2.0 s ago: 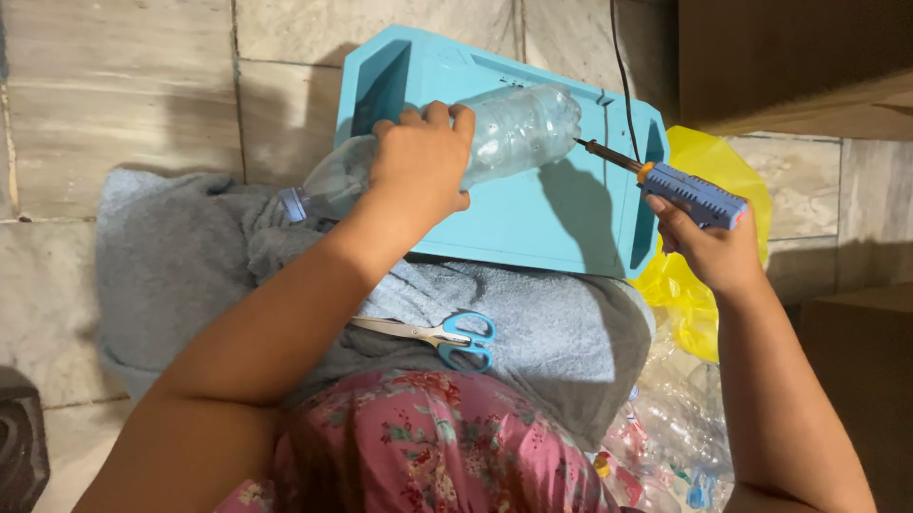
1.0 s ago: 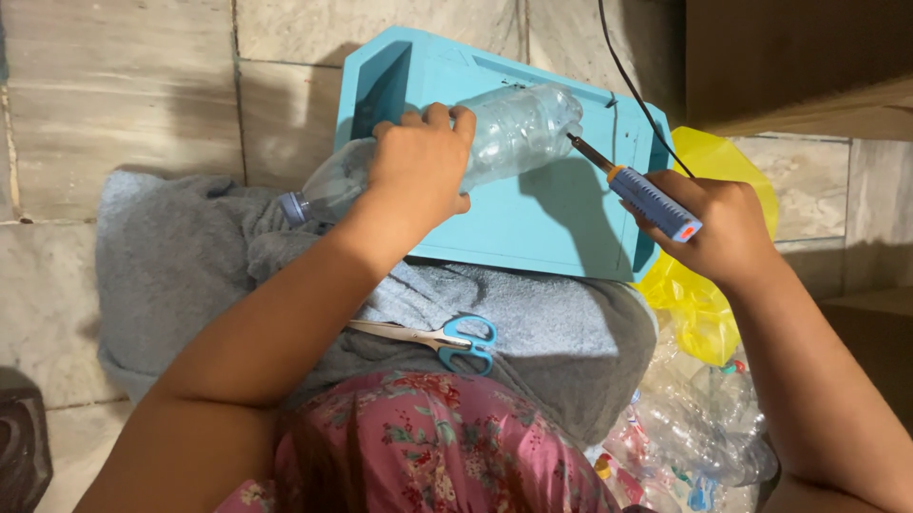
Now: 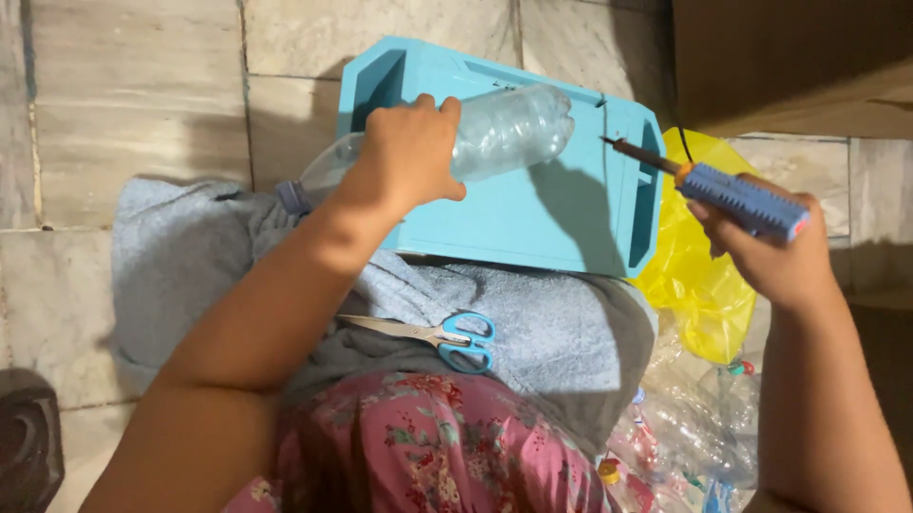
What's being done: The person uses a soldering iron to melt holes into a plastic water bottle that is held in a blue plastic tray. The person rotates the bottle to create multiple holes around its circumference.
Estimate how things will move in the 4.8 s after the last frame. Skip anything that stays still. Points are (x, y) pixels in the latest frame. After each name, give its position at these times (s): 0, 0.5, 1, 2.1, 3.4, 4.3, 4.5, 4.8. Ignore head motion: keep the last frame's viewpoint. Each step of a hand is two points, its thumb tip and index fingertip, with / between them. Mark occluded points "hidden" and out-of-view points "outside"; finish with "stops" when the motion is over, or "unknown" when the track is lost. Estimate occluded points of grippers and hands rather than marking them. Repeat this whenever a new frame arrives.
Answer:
blue soldering iron: (713, 190) (608, 199) (604, 187) (575, 166) (588, 141) (645, 172) (639, 167) (630, 162)
right hand: (693, 212)/(693, 202) (592, 221)/(599, 212) (594, 217)/(601, 206) (604, 196)/(586, 153) (595, 175)/(578, 149) (645, 201)/(634, 171) (639, 197)/(628, 166) (631, 191)/(630, 169)

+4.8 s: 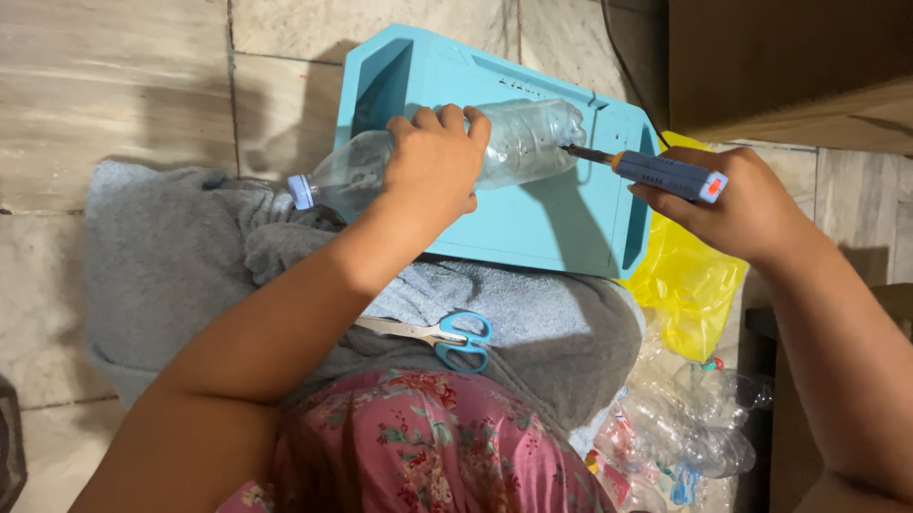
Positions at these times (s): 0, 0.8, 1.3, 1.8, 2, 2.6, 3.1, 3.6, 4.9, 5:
blue soldering iron: (645, 170) (628, 168) (621, 165) (638, 142) (631, 143) (606, 229) (582, 234) (550, 243) (608, 237) (620, 234)
right hand: (645, 199)/(644, 176) (646, 192)/(638, 157) (646, 193)/(641, 158) (630, 168)/(613, 145) (625, 169)/(609, 149) (605, 256)/(612, 234) (575, 254)/(583, 234) (561, 268)/(568, 241) (598, 258)/(608, 245) (606, 252)/(623, 252)

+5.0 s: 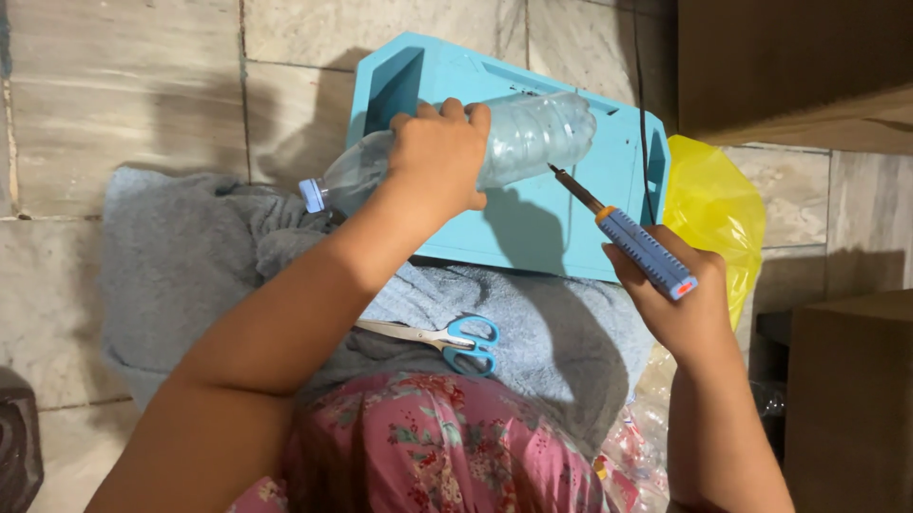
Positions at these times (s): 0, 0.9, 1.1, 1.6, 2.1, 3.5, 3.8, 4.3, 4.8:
blue soldering iron: (625, 234) (609, 218) (610, 208) (603, 207) (591, 212) (693, 192) (688, 184) (688, 180) (829, 188)
right hand: (610, 251)/(627, 252) (596, 236)/(608, 235) (600, 230)/(613, 228) (606, 237)/(613, 207) (613, 233)/(612, 211) (674, 208)/(676, 190) (668, 200)/(664, 183) (675, 196)/(670, 178) (801, 205)/(800, 199)

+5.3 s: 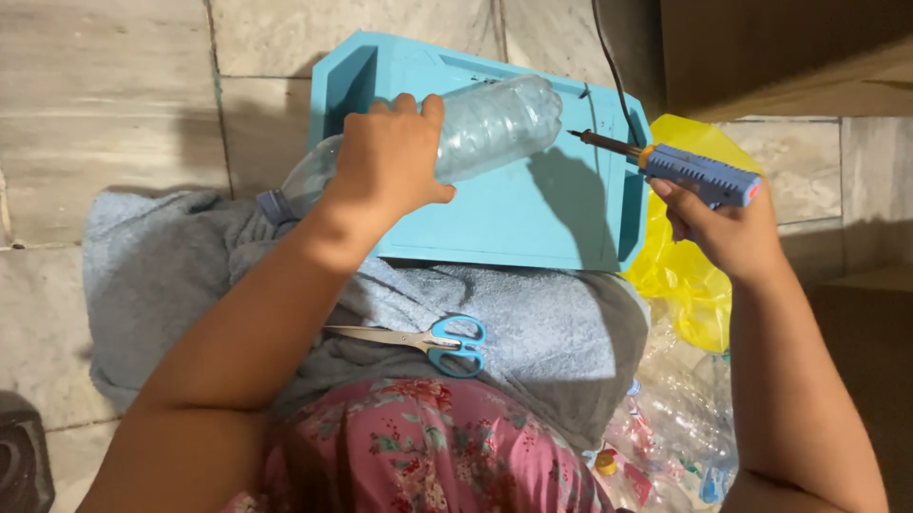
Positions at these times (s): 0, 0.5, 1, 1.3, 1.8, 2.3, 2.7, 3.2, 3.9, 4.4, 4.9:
blue soldering iron: (675, 167) (661, 167) (665, 163) (667, 159) (659, 168) (643, 171) (649, 165) (734, 155) (586, 197) (581, 199) (558, 184)
right hand: (659, 185)/(659, 169) (642, 185)/(639, 164) (647, 181)/(649, 169) (652, 177)/(649, 171) (641, 189)/(642, 174) (632, 195)/(643, 196) (636, 187)/(643, 185) (708, 175)/(707, 161) (574, 220)/(582, 210) (568, 219)/(577, 211) (554, 210)/(558, 190)

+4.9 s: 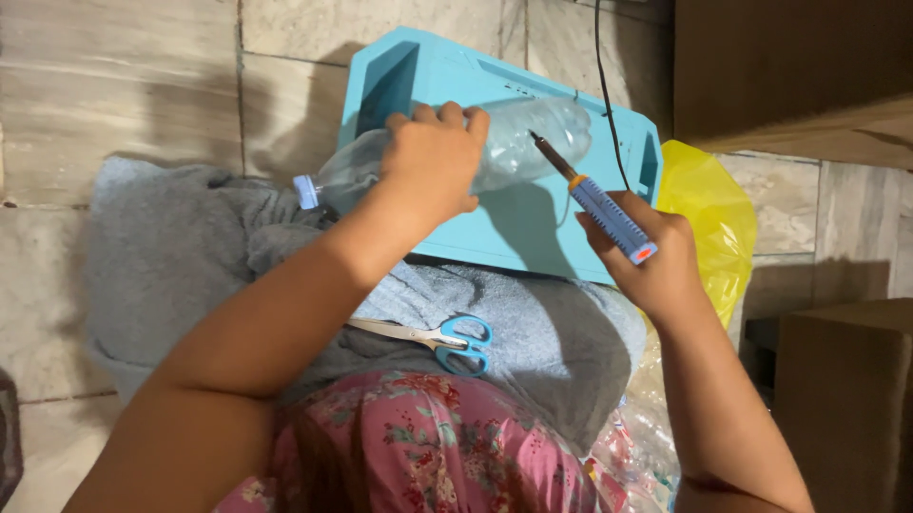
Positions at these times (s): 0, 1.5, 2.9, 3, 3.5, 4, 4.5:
blue soldering iron: (595, 202) (594, 199) (576, 201) (575, 201) (667, 177) (665, 185) (659, 191)
right hand: (589, 227)/(594, 208) (600, 231)/(598, 198) (610, 229)/(598, 192) (602, 227)/(597, 192) (660, 206)/(647, 174) (654, 211)/(666, 216) (650, 215)/(662, 218)

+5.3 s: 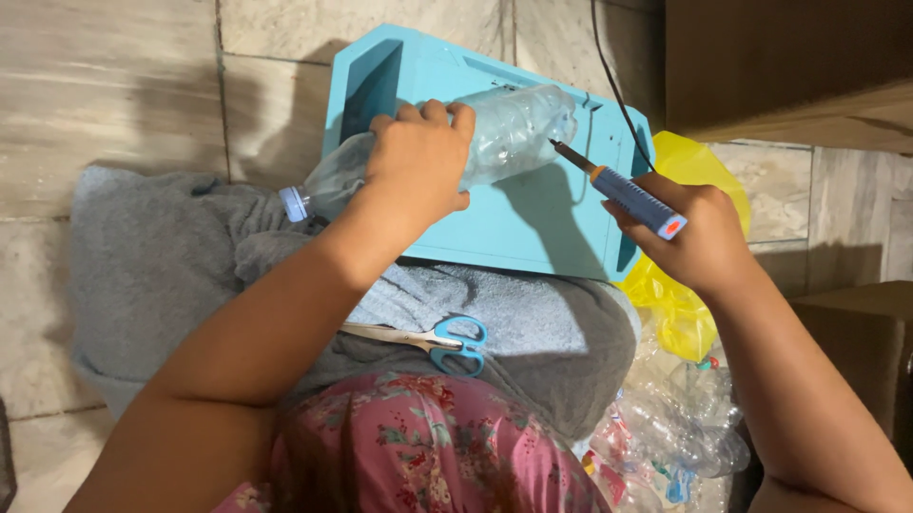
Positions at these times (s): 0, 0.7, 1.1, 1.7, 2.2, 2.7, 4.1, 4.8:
blue soldering iron: (619, 190) (606, 193) (601, 195) (598, 180) (678, 196) (599, 227) (585, 226) (575, 226)
right hand: (618, 219)/(624, 199) (611, 219)/(623, 193) (626, 216)/(625, 191) (604, 205)/(616, 184) (664, 226)/(670, 217) (590, 254)/(598, 230) (585, 255)/(585, 231) (574, 257)/(574, 227)

